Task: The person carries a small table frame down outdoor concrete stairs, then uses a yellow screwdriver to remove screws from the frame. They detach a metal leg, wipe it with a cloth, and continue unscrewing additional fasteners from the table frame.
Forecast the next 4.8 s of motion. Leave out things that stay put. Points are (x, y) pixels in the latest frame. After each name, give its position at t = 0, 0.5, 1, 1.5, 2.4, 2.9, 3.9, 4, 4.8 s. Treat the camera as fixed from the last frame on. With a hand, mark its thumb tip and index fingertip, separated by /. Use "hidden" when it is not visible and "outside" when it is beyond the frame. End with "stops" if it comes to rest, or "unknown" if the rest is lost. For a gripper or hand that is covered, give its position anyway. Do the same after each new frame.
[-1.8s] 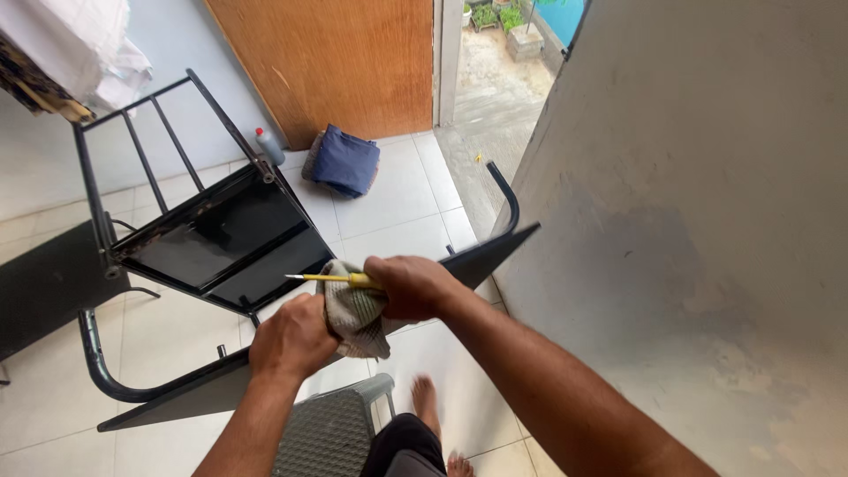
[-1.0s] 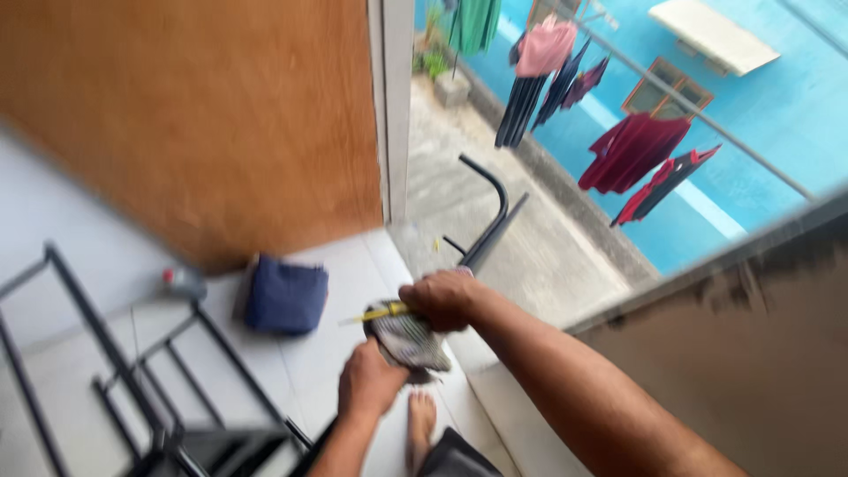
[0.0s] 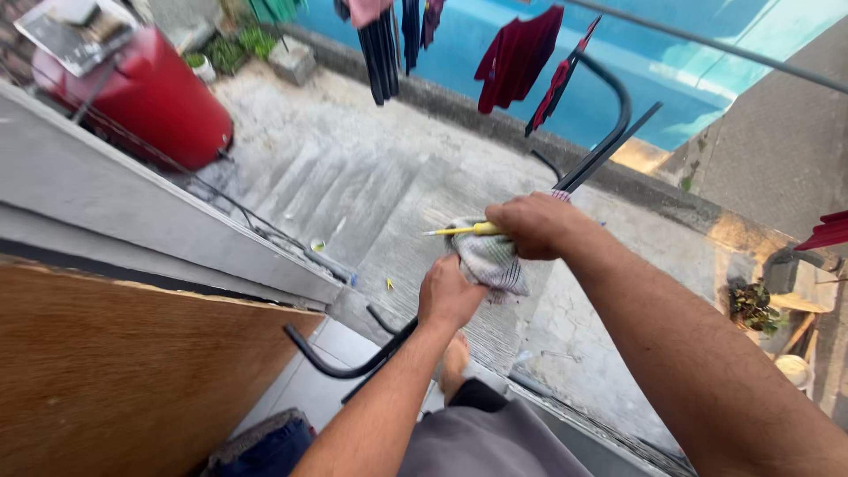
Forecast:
black table top with curved metal legs: (480, 269) (483, 254) (504, 239) (506, 207) (451, 57) outside outside outside outside
yellow screwdriver: (472, 229) (466, 225) (475, 214) (473, 192) (418, 27) outside outside outside outside
white checked cloth: (490, 261) (477, 255) (484, 241) (491, 214) (431, 57) outside outside outside outside
left hand: (490, 286)/(472, 268) (473, 280)/(460, 253) (474, 262)/(458, 244) (488, 244)/(465, 228) (424, 109)/(401, 75) (313, 29)/outside outside outside outside
right hand: (518, 242)/(504, 233) (517, 248)/(502, 231) (527, 240)/(518, 219) (530, 205)/(513, 185) (472, 42)/(456, 16) outside outside outside outside

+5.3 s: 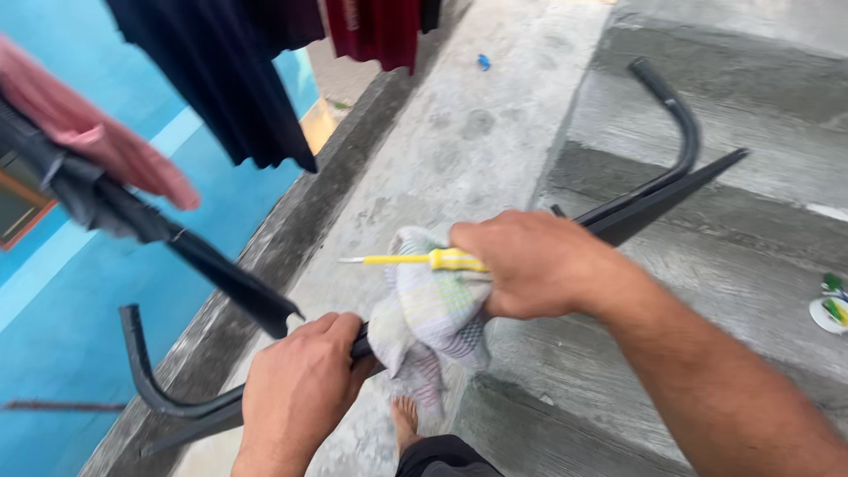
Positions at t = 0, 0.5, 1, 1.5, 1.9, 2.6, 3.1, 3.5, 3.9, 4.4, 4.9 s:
black table top with curved metal legs: (444, 305) (652, 309) (762, 416) (693, 418) (703, 425) (674, 385) (655, 377) (669, 370) (677, 366) (628, 331) (624, 351)
yellow screwdriver: (424, 258) (718, 228) (832, 400) (698, 316) (783, 340) (827, 352) (808, 353) outside outside (597, 440) (611, 455)
white checked cloth: (428, 318) (663, 291) (815, 411) (708, 355) (755, 367) (745, 345) (727, 350) (752, 365) (723, 464) (544, 406) (553, 439)
left hand: (377, 365)/(353, 338) (541, 222)/(535, 200) (692, 184)/(690, 185) (708, 246)/(713, 244) (799, 293)/(802, 296) outside (717, 312)/(700, 336) (701, 333)/(709, 339) (683, 320)/(702, 319) (632, 243)/(648, 250) (612, 242)/(634, 239)
right hand: (483, 311)/(477, 266) (693, 294)/(750, 258) (742, 409)/outside (675, 330)/(711, 333) (725, 339)/(760, 355) (755, 321)/(775, 351) (748, 313)/(760, 349) (807, 357)/(830, 382) outside (573, 414)/(581, 433) (587, 443)/(586, 429)

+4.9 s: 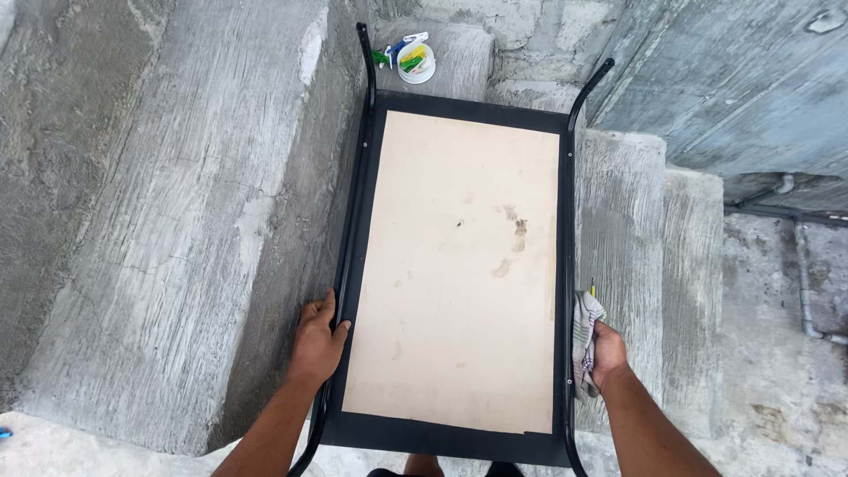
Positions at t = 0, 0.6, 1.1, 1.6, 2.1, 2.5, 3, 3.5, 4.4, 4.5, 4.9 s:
black table top with curved metal legs: (457, 262) (452, 267) (436, 270) (438, 256) stops
yellow screwdriver: (592, 293) (587, 294) (624, 287) (425, 288) (346, 355) (313, 365) (307, 368) (307, 379) (298, 370) (291, 365) hidden
white checked cloth: (584, 342) (576, 344) (586, 321) (393, 369) (62, 416) (67, 424) stops
left hand: (345, 324)/(329, 289) (340, 321)/(325, 301) (365, 378)/(330, 345) (381, 430)/(320, 401) (120, 413)/outside (361, 404)/(335, 382) (351, 377)/(344, 368) (355, 368)/(345, 349) (315, 359)/(306, 348) (313, 355)/(308, 345) (315, 344)/(313, 341)
right hand: (591, 319)/(570, 314) (581, 318)/(562, 317) (604, 304)/(606, 301) (413, 336)/(417, 314) (348, 376)/(362, 344) (318, 370)/(316, 353) (316, 370)/(309, 358) (318, 364)/(310, 363) (292, 365)/(305, 345) (286, 367)/(303, 348) (281, 373)/(297, 348)

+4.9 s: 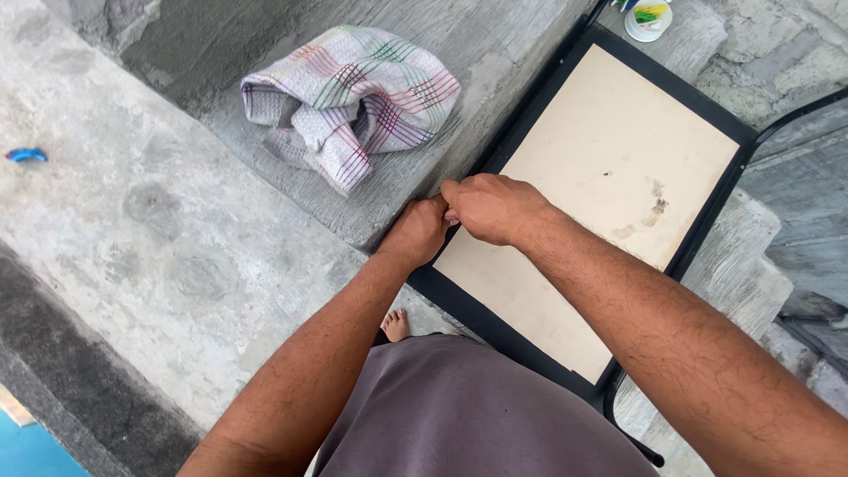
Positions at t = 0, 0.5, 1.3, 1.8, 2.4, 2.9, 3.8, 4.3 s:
left hand: (456, 210)/(450, 207) (452, 210)/(448, 199) (437, 237)/(438, 227) (449, 261)/(436, 254) (452, 233)/(447, 230) (452, 233)/(445, 231) (452, 233)/(440, 231) (447, 227)/(443, 219)
right hand: (446, 212)/(463, 201) (452, 208)/(467, 198) (438, 205)/(468, 203) (448, 240)/(445, 232) (446, 232)/(459, 223) (442, 232)/(464, 217) (450, 231)/(451, 226) (437, 237)/(460, 218)

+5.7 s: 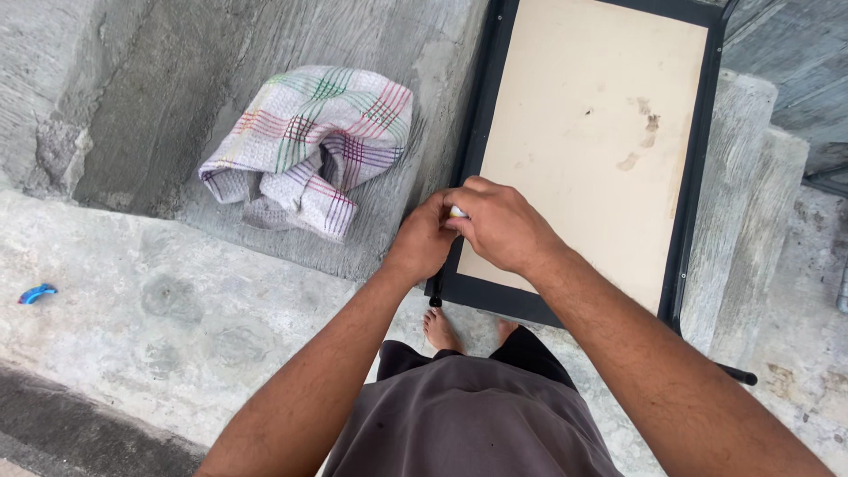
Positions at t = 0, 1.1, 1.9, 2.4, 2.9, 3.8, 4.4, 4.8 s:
yellow screwdriver: (456, 212) (457, 217) (443, 215) (449, 209) (438, 220) (446, 215) (440, 220) (435, 226)
left hand: (455, 227)/(458, 200) (464, 228)/(463, 214) (455, 223)/(444, 218) (453, 218)/(450, 212) (451, 226)/(454, 208) (449, 225)/(450, 220) stops
right hand: (449, 227)/(447, 207) (449, 220)/(469, 215) (439, 218)/(448, 213) (437, 219)/(454, 203) (436, 226)/(428, 213) (436, 229)/(452, 198) (433, 235)/(448, 216) (440, 227)/(431, 213)

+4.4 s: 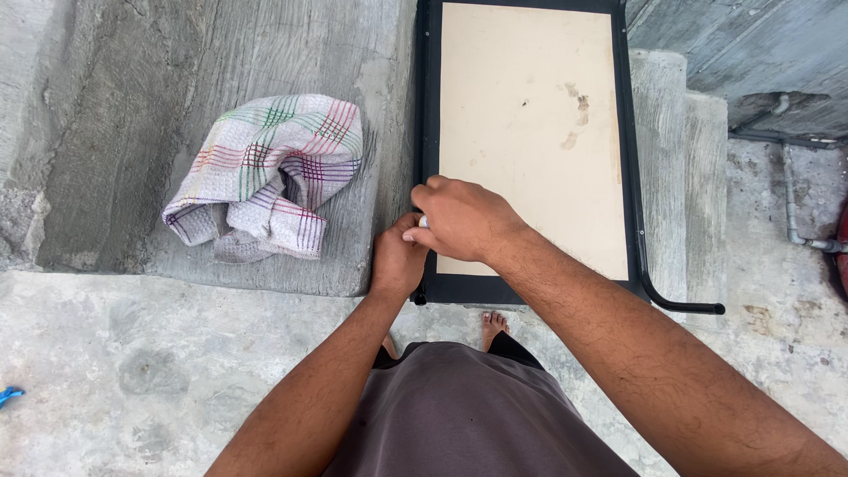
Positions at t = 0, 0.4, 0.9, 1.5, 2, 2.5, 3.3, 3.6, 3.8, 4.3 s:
yellow screwdriver: (423, 223) (419, 230) hidden hidden (440, 228) (475, 216) (519, 222) (567, 227) (623, 237) (709, 255)
left hand: (427, 234)/(427, 225) (427, 231)/(427, 227) (428, 229)/(427, 229) (426, 234)/(424, 235) (419, 239)/(418, 239) (423, 242)/(409, 235) (425, 240)/(420, 240) (475, 228)/(471, 225) (525, 249)/(522, 246) (574, 286)/(585, 292)
right hand: (419, 238)/(430, 217) (424, 229)/(413, 218) (441, 230)/(422, 233) (438, 230)/(423, 227) (457, 229)/(439, 223) (486, 218)/(485, 201) (529, 226)/(532, 210) (576, 233)/(576, 214) (639, 225)/(645, 219) (763, 267)/(717, 272)

